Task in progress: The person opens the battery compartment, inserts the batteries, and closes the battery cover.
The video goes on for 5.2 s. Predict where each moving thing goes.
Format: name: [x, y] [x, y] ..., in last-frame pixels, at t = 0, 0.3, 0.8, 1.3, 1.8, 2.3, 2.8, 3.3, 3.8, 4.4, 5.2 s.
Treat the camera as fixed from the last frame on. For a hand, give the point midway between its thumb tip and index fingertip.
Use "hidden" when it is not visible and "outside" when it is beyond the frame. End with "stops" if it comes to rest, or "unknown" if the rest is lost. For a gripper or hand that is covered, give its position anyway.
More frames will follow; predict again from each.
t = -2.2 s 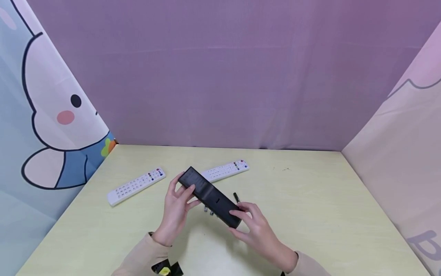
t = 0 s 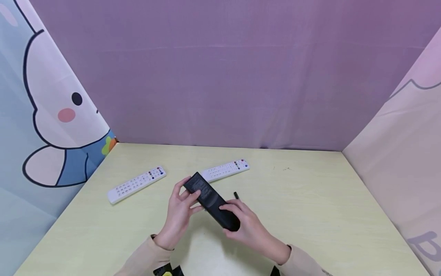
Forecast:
black remote control: [212, 202] [213, 202] [212, 202] [212, 203] [211, 203] [209, 204] [203, 203] [190, 203] [179, 204] stops
black battery cover: [227, 217] [229, 218] [229, 217] [231, 216] [231, 213] [233, 207] [247, 202] [260, 201] [267, 202] [269, 204] [268, 208]
left hand: [193, 185] [193, 186] [193, 186] [190, 185] [189, 186] [188, 186] [180, 186] [166, 188] [156, 189] stops
right hand: [220, 220] [221, 220] [221, 220] [222, 215] [224, 212] [228, 206] [242, 200] [254, 198] [262, 199] [263, 201] [260, 202]

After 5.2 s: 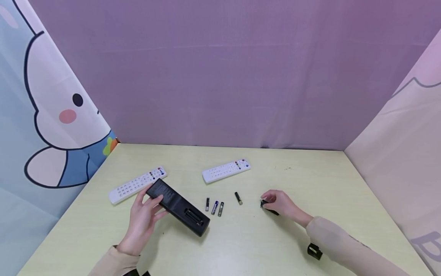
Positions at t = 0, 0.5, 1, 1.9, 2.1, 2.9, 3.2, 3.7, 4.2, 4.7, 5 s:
black remote control: [178, 206] [179, 206] [179, 207] [182, 207] [182, 207] [182, 207] [182, 206] [183, 207] [185, 207] [189, 206] [193, 205]
black and gold battery: [238, 198] [238, 198] [238, 198] [239, 198] [239, 197] [238, 195] [238, 195] [236, 195] [235, 198] [232, 202] [231, 202]
left hand: [155, 191] [156, 190] [157, 191] [158, 192] [159, 191] [159, 191] [159, 191] [160, 192] [161, 193] [166, 192] [169, 190]
right hand: [262, 203] [253, 194] [242, 193] [235, 196] [234, 197] [235, 197] [234, 196] [234, 195] [232, 198] [230, 202] [230, 203]

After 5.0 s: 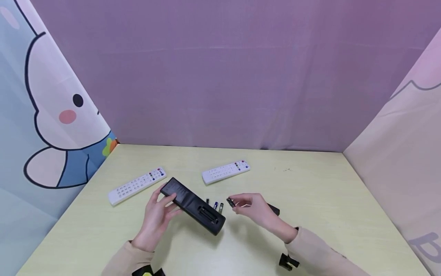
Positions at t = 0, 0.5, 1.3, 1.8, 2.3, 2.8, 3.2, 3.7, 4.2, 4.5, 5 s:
black remote control: [193, 205] [197, 202] [200, 200] stops
black and gold battery: [231, 202] [227, 201] [223, 206] [219, 206] [218, 206] [221, 209] [220, 209] [221, 210] [219, 209] stops
left hand: [168, 190] [171, 188] [175, 187] stops
right hand: [230, 203] [227, 205] [225, 208] [223, 209] [221, 211] [228, 203] [229, 209] [227, 211] [225, 209] stops

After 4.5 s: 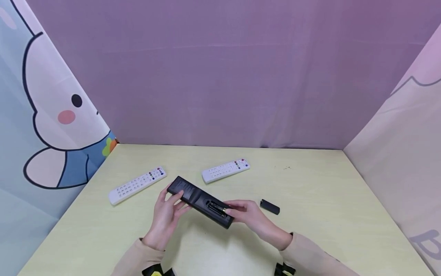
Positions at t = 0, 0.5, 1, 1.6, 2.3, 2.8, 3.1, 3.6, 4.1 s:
black remote control: [201, 201] [200, 202] [199, 203] [189, 205] [182, 207] [179, 208] stops
black and gold battery: [218, 208] [217, 209] [215, 210] [206, 214] [199, 215] [196, 216] stops
left hand: [176, 189] [176, 188] [175, 190] [165, 192] [158, 194] [155, 194] stops

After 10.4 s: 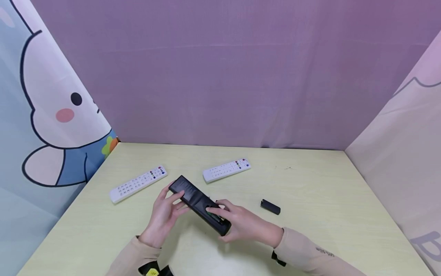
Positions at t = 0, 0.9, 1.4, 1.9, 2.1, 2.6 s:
black and gold battery: [220, 217] [220, 217] [219, 217] [214, 212] [213, 211] [208, 210]
green and black battery: [215, 216] [212, 214] [215, 217] [212, 214] [211, 213] [206, 213]
left hand: [177, 188] [176, 189] [177, 188] [175, 187] [173, 187] [168, 188]
right hand: [212, 225] [212, 227] [213, 227] [220, 219] [225, 215] [240, 206]

